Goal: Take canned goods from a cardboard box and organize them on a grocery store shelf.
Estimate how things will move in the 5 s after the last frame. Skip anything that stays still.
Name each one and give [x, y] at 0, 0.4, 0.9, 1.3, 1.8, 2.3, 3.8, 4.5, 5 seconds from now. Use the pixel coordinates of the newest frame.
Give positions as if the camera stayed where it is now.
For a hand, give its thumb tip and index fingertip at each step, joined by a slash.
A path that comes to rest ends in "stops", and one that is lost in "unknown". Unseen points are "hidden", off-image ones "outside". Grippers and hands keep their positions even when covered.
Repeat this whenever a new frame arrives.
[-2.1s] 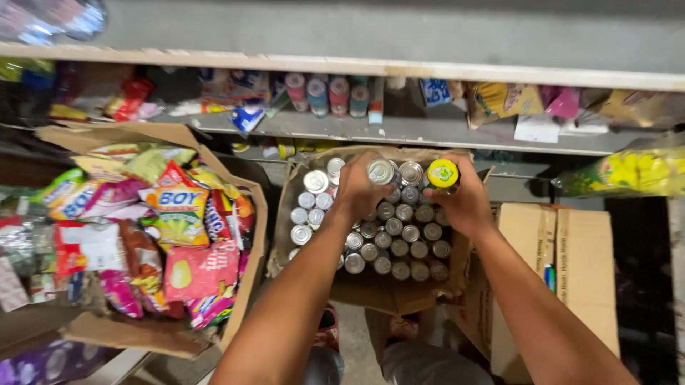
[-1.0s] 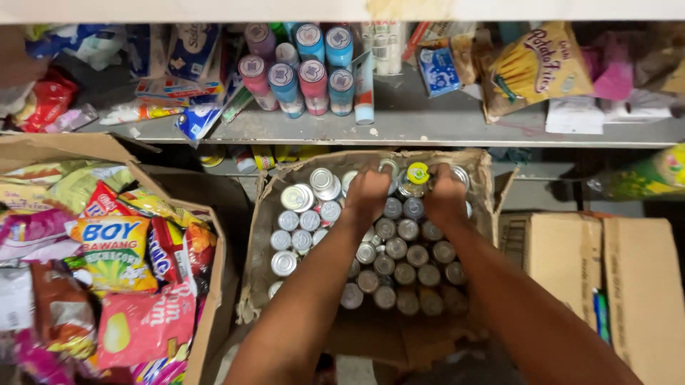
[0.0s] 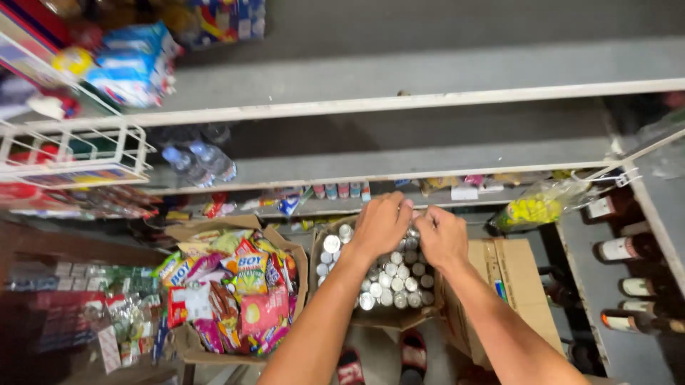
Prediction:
left hand: [408, 207]/[401, 214] [488, 139]/[476, 137] outside unknown
right hand: [417, 218]/[428, 232] [516, 149]/[488, 125] outside unknown

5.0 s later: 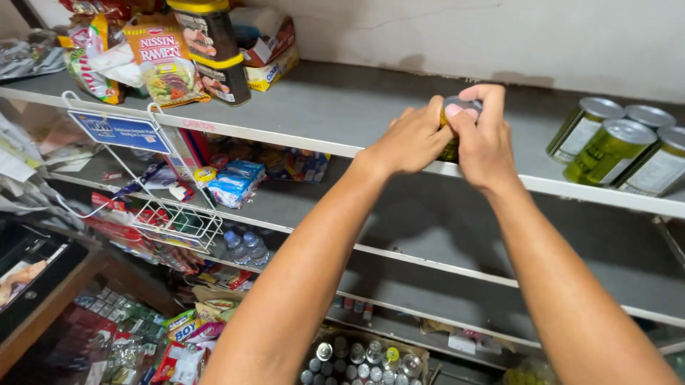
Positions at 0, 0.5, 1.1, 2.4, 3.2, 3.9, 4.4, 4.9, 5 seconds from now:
green-gold Uni-Pak can: [456, 128] [450, 141] [447, 134] [452, 129] [414, 136] [416, 138] [424, 138] [408, 164] [394, 189]
green-gold Uni-Pak can: [608, 153] [608, 153] [568, 156] [498, 143] [487, 161] [488, 159] [494, 160] [469, 197] [476, 226]
left hand: [451, 123]/[435, 120] [439, 149]/[429, 132] [457, 153]/[436, 117] [477, 144]/[458, 125] [414, 159]/[415, 136] [418, 160]/[417, 141] [426, 160]/[422, 138] [430, 173]/[412, 173] [415, 199]/[395, 190]
right hand: [455, 108]/[467, 96] [433, 132]/[447, 127] [535, 160]/[572, 138] [485, 139]/[518, 112] [456, 157]/[473, 141] [450, 150]/[469, 147] [455, 152]/[467, 148] [442, 187]/[444, 185] [435, 220]/[443, 212]

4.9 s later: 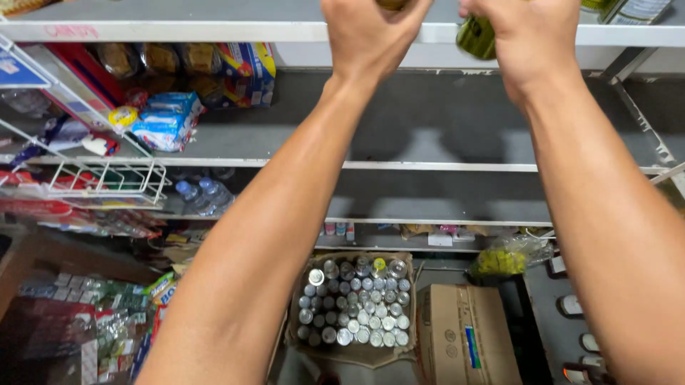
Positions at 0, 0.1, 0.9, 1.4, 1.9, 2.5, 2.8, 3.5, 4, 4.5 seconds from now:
green-gold Uni-Pak can: [393, 4] [394, 46] [390, 294] [289, 298] [282, 317] [305, 331] [307, 331] [310, 333] [313, 328] [313, 326]
green-gold Uni-Pak can: [484, 30] [502, 67] [438, 280] [345, 289] [341, 309] [332, 321] [327, 325] stops
left hand: [435, 2]/[407, 13] [431, 41]/[398, 37] [393, 271]/[396, 273] [311, 302]/[305, 280] [304, 325]/[294, 308] [321, 334]/[307, 320] [321, 334]/[307, 323] [323, 332]/[308, 324] [322, 329]/[310, 318] [323, 333]/[313, 319]
right hand: [474, 7]/[476, 3] [470, 59]/[480, 43] [439, 278]/[416, 268] [337, 292]/[337, 274] [330, 320]/[332, 299] [324, 332]/[327, 312] [321, 338]/[323, 318] [326, 334]/[325, 319] stops

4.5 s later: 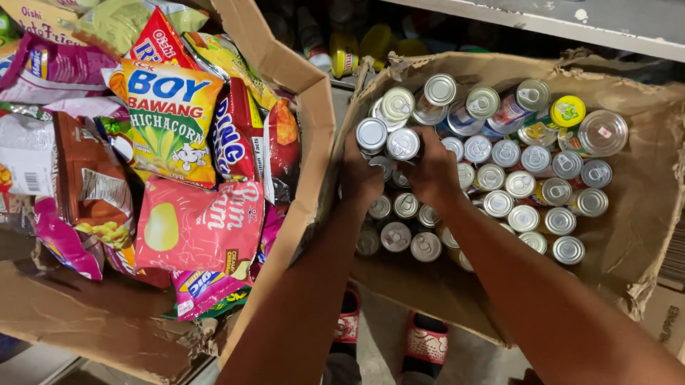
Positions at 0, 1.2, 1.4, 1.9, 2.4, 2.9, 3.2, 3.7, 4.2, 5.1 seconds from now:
left hand: [380, 161]/[367, 126] outside unknown
right hand: [393, 164]/[410, 134] outside unknown

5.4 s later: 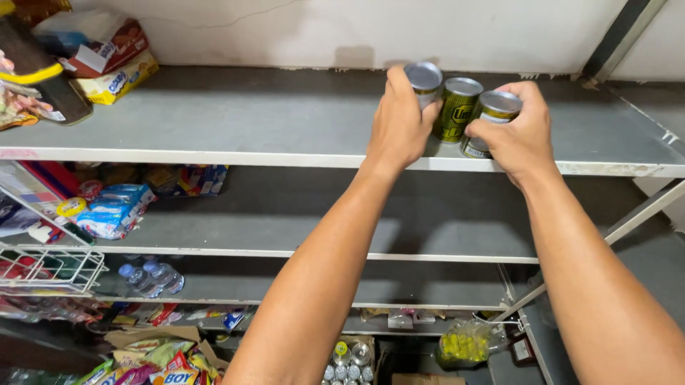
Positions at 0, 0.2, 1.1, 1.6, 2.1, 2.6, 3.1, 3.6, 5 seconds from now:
green-gold Uni-Pak can: [423, 91] [409, 80] [272, 213] [198, 282] [164, 342] [218, 369] [239, 378] outside outside
green-gold Uni-Pak can: [491, 124] [500, 121] [330, 232] [241, 306] [194, 362] [254, 358] [284, 366] [277, 384] outside
left hand: [437, 103]/[407, 78] [434, 83]/[398, 58] [249, 175]/[288, 191] [163, 282]/[207, 273] [120, 338]/[174, 337] outside/[210, 351] [208, 355]/[246, 356] outside/[243, 384] outside
right hand: [470, 127]/[495, 98] [478, 120]/[510, 99] [324, 221]/[311, 199] [229, 299]/[227, 274] [198, 345]/[182, 331] [253, 336]/[254, 323] [278, 341]/[270, 346] outside/[269, 365] outside

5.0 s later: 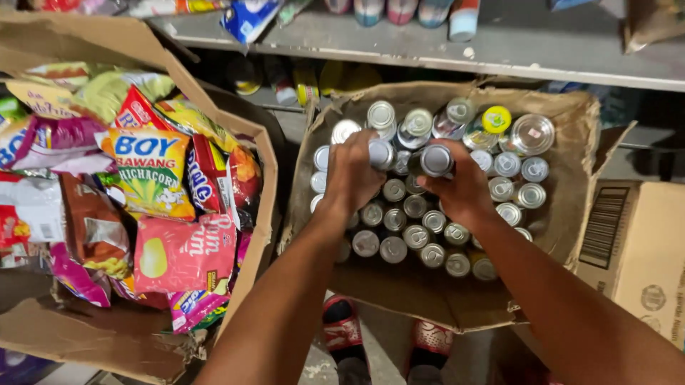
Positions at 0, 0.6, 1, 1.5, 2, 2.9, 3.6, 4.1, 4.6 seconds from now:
green-gold Uni-Pak can: hidden hidden hidden [350, 211] [349, 208] [356, 173] stops
green-gold Uni-Pak can: [433, 164] [416, 163] [416, 164] [415, 169] [416, 167] [409, 172] [419, 164] [410, 165] [408, 168]
left hand: [378, 170]/[378, 136] [375, 169]/[380, 144] [376, 174]/[376, 146] [354, 222]/[343, 205] [352, 225]/[335, 204] [348, 184]/[357, 187] [360, 201]/[364, 201] [373, 205]/[378, 209] [381, 204]/[387, 210]
right hand: [417, 182]/[431, 146] [404, 177]/[419, 151] [406, 179]/[422, 153] [403, 182]/[425, 153] [401, 187]/[421, 155] [400, 188]/[414, 158] [405, 186]/[420, 157] [402, 182]/[415, 154] [413, 194]/[440, 153]

